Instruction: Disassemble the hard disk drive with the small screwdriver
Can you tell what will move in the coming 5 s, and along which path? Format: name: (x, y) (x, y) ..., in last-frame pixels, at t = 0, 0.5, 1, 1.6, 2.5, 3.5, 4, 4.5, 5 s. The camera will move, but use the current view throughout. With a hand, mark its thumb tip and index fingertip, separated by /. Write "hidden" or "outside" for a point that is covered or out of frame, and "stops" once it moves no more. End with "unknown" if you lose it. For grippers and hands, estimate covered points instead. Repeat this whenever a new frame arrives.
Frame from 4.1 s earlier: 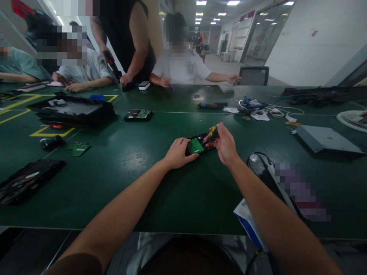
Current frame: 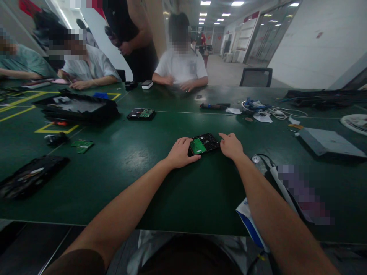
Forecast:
black hard drive with green circuit board: (204, 144) (204, 144) (203, 144) (194, 138) (203, 141) (201, 142) stops
left hand: (200, 156)/(194, 139) (199, 156)/(193, 139) (199, 156)/(194, 139) (194, 148)/(183, 134) (198, 150)/(199, 143) (199, 153)/(195, 140) (200, 158)/(205, 144) (200, 155)/(203, 143) (200, 156)/(203, 142)
right hand: (222, 140)/(220, 133) (224, 138)/(222, 134) (222, 140)/(221, 138) (222, 141)/(222, 142) (223, 140)/(222, 141) (214, 141)/(215, 142) stops

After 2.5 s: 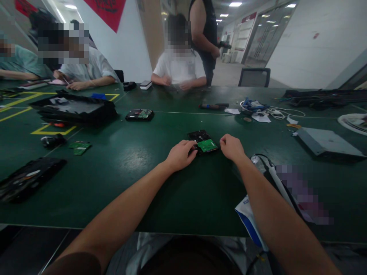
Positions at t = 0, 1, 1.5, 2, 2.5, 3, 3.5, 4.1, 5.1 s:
left hand: (197, 151)/(198, 144) (198, 154)/(194, 141) (199, 159)/(204, 145) stops
right hand: (222, 141)/(221, 141) (213, 142)/(214, 143) stops

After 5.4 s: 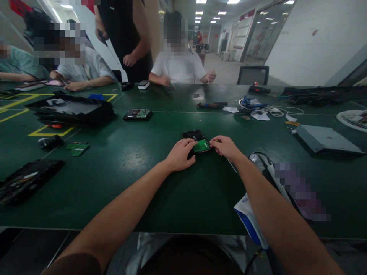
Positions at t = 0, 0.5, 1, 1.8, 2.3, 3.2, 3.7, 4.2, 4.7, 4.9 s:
small screwdriver with green and yellow handle: (229, 160) (221, 152) (224, 128) (221, 125) (220, 126) stops
right hand: (211, 142)/(210, 143) (215, 138)/(213, 133) (220, 130)/(224, 119) (217, 131)/(225, 114) (214, 132)/(223, 115) (211, 133)/(221, 117) stops

